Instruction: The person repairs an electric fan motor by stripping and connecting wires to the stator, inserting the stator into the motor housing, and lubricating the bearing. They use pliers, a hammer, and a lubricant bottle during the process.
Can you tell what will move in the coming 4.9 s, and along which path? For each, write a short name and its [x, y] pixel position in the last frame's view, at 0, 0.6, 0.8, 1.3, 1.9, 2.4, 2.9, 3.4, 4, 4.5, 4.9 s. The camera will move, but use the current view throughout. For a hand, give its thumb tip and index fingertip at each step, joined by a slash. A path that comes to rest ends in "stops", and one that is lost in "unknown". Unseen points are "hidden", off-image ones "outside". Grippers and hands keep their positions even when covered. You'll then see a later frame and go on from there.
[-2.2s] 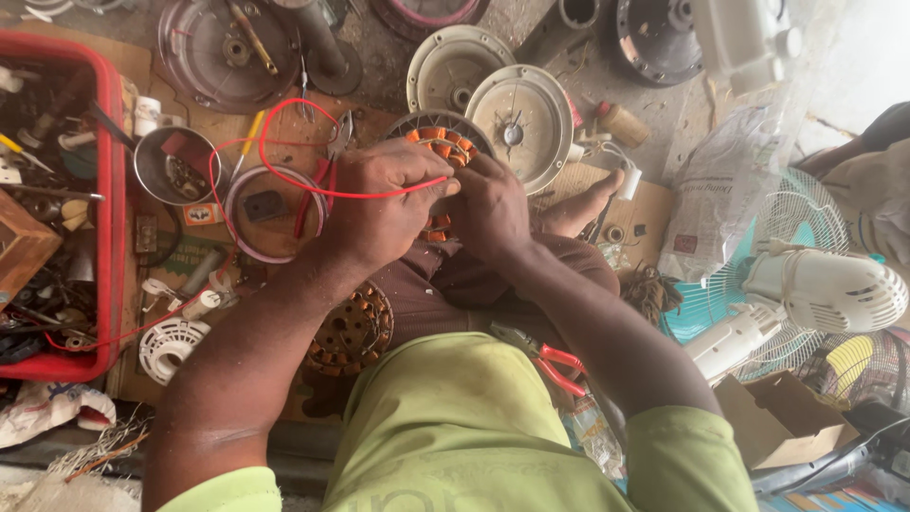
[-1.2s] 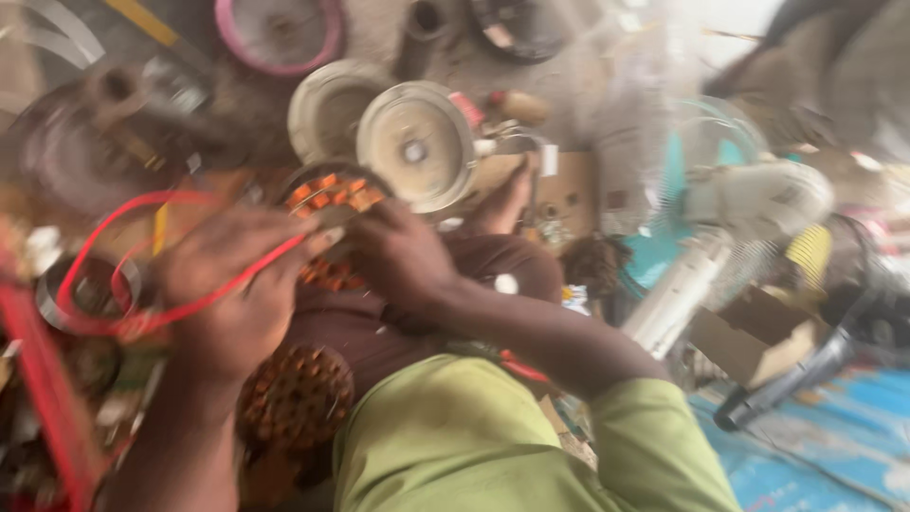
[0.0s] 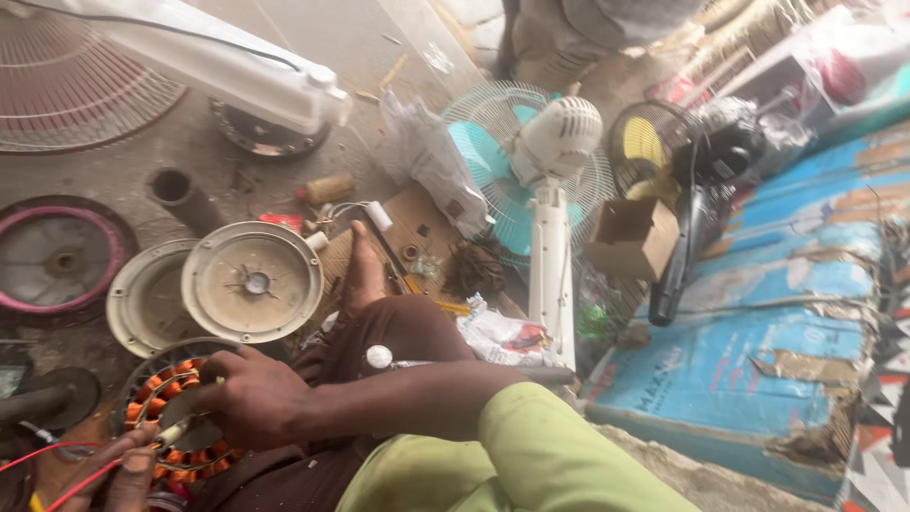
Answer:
red wire: [36, 462] outside outside outside outside outside hidden hidden hidden outside outside
left hand: [171, 405]/[143, 385] [103, 435]/[70, 422] [97, 453]/[64, 440] [156, 429]/[143, 415] [160, 421]/[141, 414] [141, 437]/[131, 430] [117, 444]/[119, 444] [112, 450]/[132, 452] [118, 459]/[125, 470] [187, 450]/[151, 430] [150, 440]/[152, 436]
right hand: [202, 446]/[168, 413] [161, 461]/[155, 451] [148, 464]/[132, 458] [146, 438]/[139, 426] [108, 370]/[92, 369] [168, 431]/[158, 421] [154, 447]/[146, 436] [149, 443]/[138, 432] [139, 443]/[137, 430] [143, 448]/[132, 430] [121, 458]/[144, 434]

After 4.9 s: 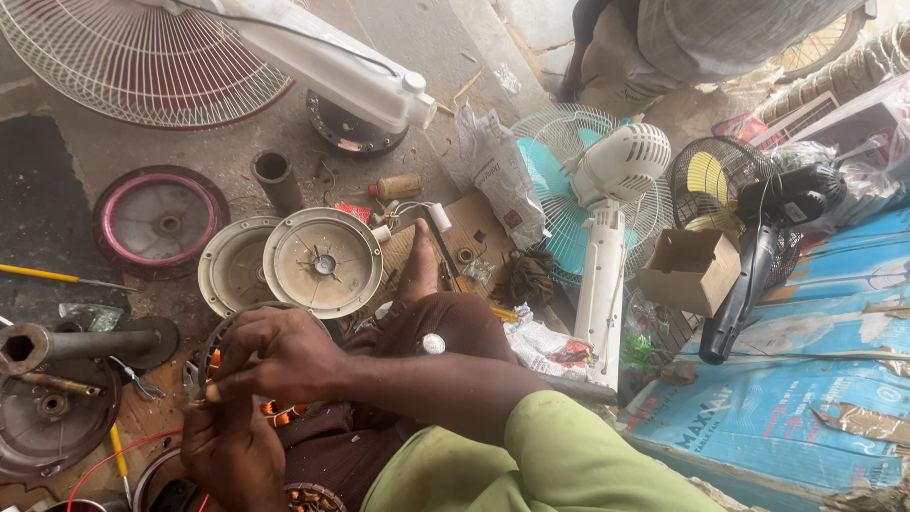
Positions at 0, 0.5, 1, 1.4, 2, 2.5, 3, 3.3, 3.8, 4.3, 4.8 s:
red wire: [111, 458] [204, 509] outside outside outside [168, 451] [203, 441] [212, 431] [213, 442] outside outside
shallow cream motor cover: [323, 262] [323, 262] [323, 262] [323, 262] [323, 262] [323, 262] [315, 234] [349, 138] [342, 166] [284, 96] outside
left hand: [231, 386]/[233, 383] [260, 351]/[255, 358] [255, 347]/[245, 348] [254, 346]/[238, 349] [216, 374]/[202, 370] [120, 490]/[91, 484] outside outside outside outside outside
right hand: [212, 394]/[231, 379] [284, 367]/[252, 334] [244, 359]/[243, 349] [250, 340]/[248, 334] [333, 213]/[340, 211] [355, 294]/[348, 269] [348, 273]/[340, 264] [421, 153]/[403, 148] [419, 149]/[398, 143] [373, 153]/[357, 145] [326, 258]/[300, 233]

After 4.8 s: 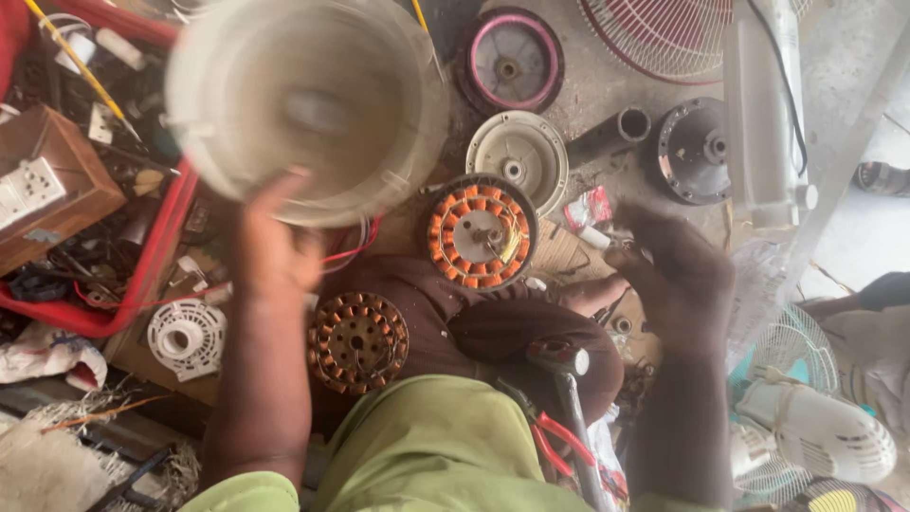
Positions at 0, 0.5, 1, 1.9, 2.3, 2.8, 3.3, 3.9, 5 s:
shallow cream motor cover: [309, 108] [308, 93] [295, 212] [344, 182] stops
deep cream motor housing: [516, 164] [516, 164] [523, 155] [573, 255] [580, 243] [647, 167] [667, 83] [482, 83] [493, 63]
metal pipe stand with hexagonal socket: [404, 83] [404, 83] [404, 83] [404, 83] [422, 87] [473, 113] [494, 81] hidden hidden
left hand: [301, 176]/[279, 146] [291, 140]/[268, 103] [274, 205]/[233, 181] [408, 83]/[341, 20] [470, 55]/[457, 32] [533, 100]/[511, 56] [557, 39]/[545, 23] [450, 60]/[437, 28] [463, 63]/[453, 51]
right hand: [615, 250]/[625, 214] [576, 222]/[568, 222] [524, 191]/[531, 184] [603, 272]/[606, 248] [620, 267]/[615, 227] [691, 212]/[698, 157] [737, 126]/[713, 108] [544, 99]/[534, 88] [531, 70]/[513, 56]

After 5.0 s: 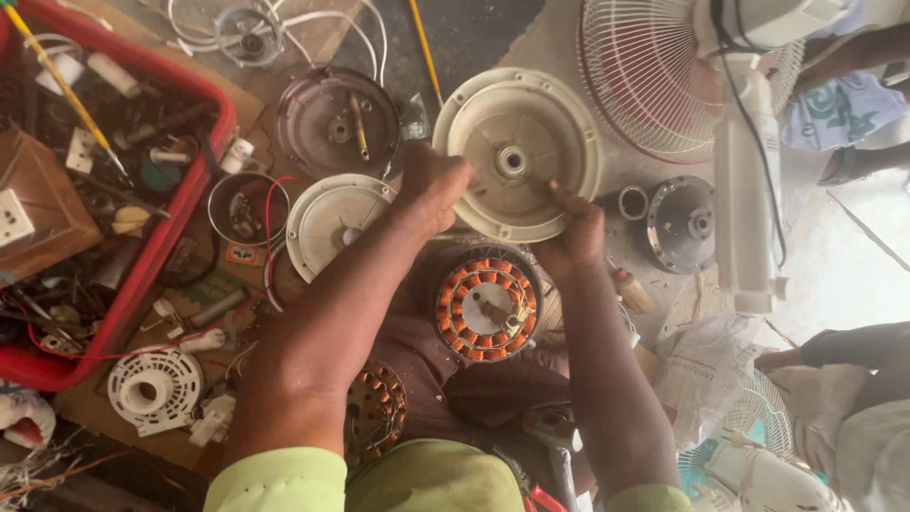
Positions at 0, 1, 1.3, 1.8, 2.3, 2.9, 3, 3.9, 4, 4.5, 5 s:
orange-coiled stator with shaft: [486, 306] [486, 306] [486, 306] [478, 320] [500, 378] [485, 423] [480, 422] [555, 446] [565, 448] [575, 408] [666, 216]
deep cream motor housing: [515, 155] [523, 171] [523, 173] [515, 190] stops
left hand: [490, 158]/[478, 140] [493, 177]/[497, 150] [492, 170]/[484, 151] [479, 345]/[484, 307] [467, 338]/[486, 320] [419, 351]/[454, 343] [405, 348]/[439, 336] [435, 360]/[461, 357] [443, 364]/[470, 357] [386, 324]/[400, 325] [321, 340]/[314, 308]
right hand: [554, 171]/[533, 149] [573, 194]/[551, 182] [632, 254]/[634, 249] [610, 351]/[608, 339] [597, 469]/[561, 361] [540, 454]/[482, 404] [542, 462]/[485, 403] [610, 507]/[542, 385] outside/[569, 370] [640, 467]/[588, 338] [635, 260]/[723, 138]

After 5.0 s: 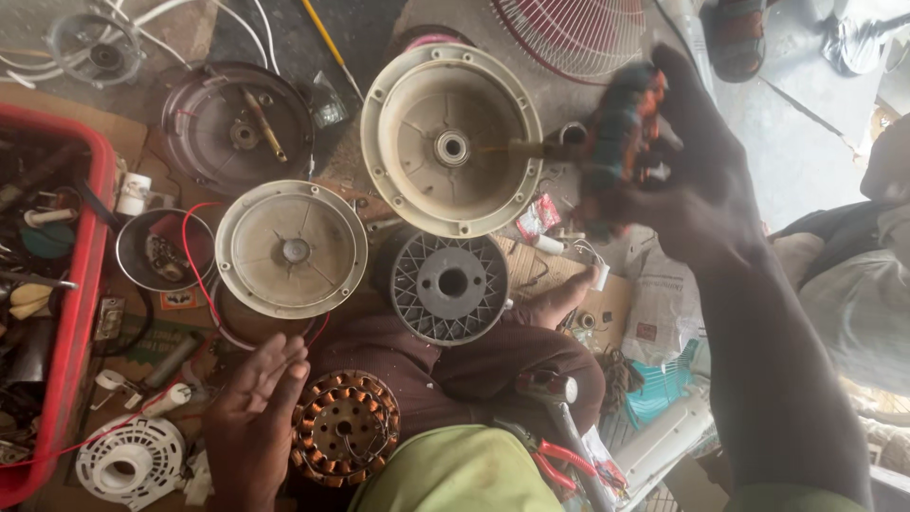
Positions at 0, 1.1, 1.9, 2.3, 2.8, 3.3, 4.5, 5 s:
orange-coiled stator with shaft: [620, 149] [477, 124] [480, 141] stops
dark-handled hammer: [569, 434] [569, 434] [569, 434] [584, 424] [660, 364] [588, 207] [573, 240] [582, 241]
left hand: [293, 366]/[275, 333] [240, 424]/[226, 400] [254, 357]/[254, 346] [413, 229]/[365, 176] [504, 190]/[421, 63] [499, 194]/[431, 71] [491, 193]/[425, 77] [500, 199]/[435, 79]
right hand: [598, 207]/[664, 50] [463, 181]/[477, 84] [648, 294]/[640, 286] [558, 434]/[577, 421] [641, 353]/[636, 325] [562, 197]/[567, 131] [568, 179]/[562, 135] [539, 210]/[544, 145]

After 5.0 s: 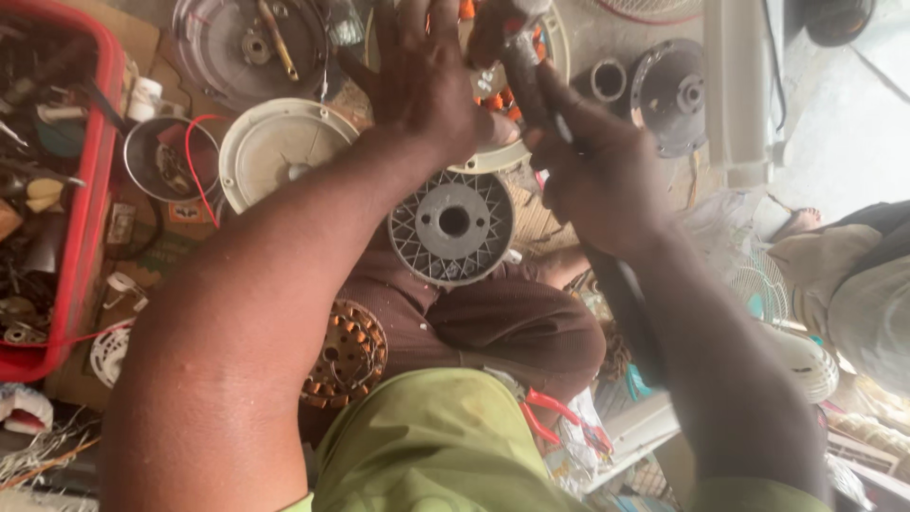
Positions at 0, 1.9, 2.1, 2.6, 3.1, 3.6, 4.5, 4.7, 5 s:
orange-coiled stator with shaft: [476, 57] [476, 57] [476, 57] [476, 57] [494, 57] [478, 86] [485, 61] [493, 64] [484, 55]
dark-handled hammer: [576, 171] [566, 208] [584, 177] [629, 298] [588, 250] [574, 227] [576, 243] stops
left hand: [506, 132]/outside [509, 132]/[462, 29] [508, 134]/[432, 3] [526, 114]/outside [348, 100]/[353, 93] [421, 118]/[392, 81] [476, 69]/[490, 41] [438, 48]/outside [245, 114]/[256, 111]
right hand: [538, 137]/[551, 59] [527, 139]/[536, 83] [583, 109]/[617, 32] [640, 252]/[632, 254] [577, 264]/[590, 233] [559, 249]/[572, 227] [557, 242]/[559, 229] [555, 244]/[558, 231] [558, 225]/[564, 221]

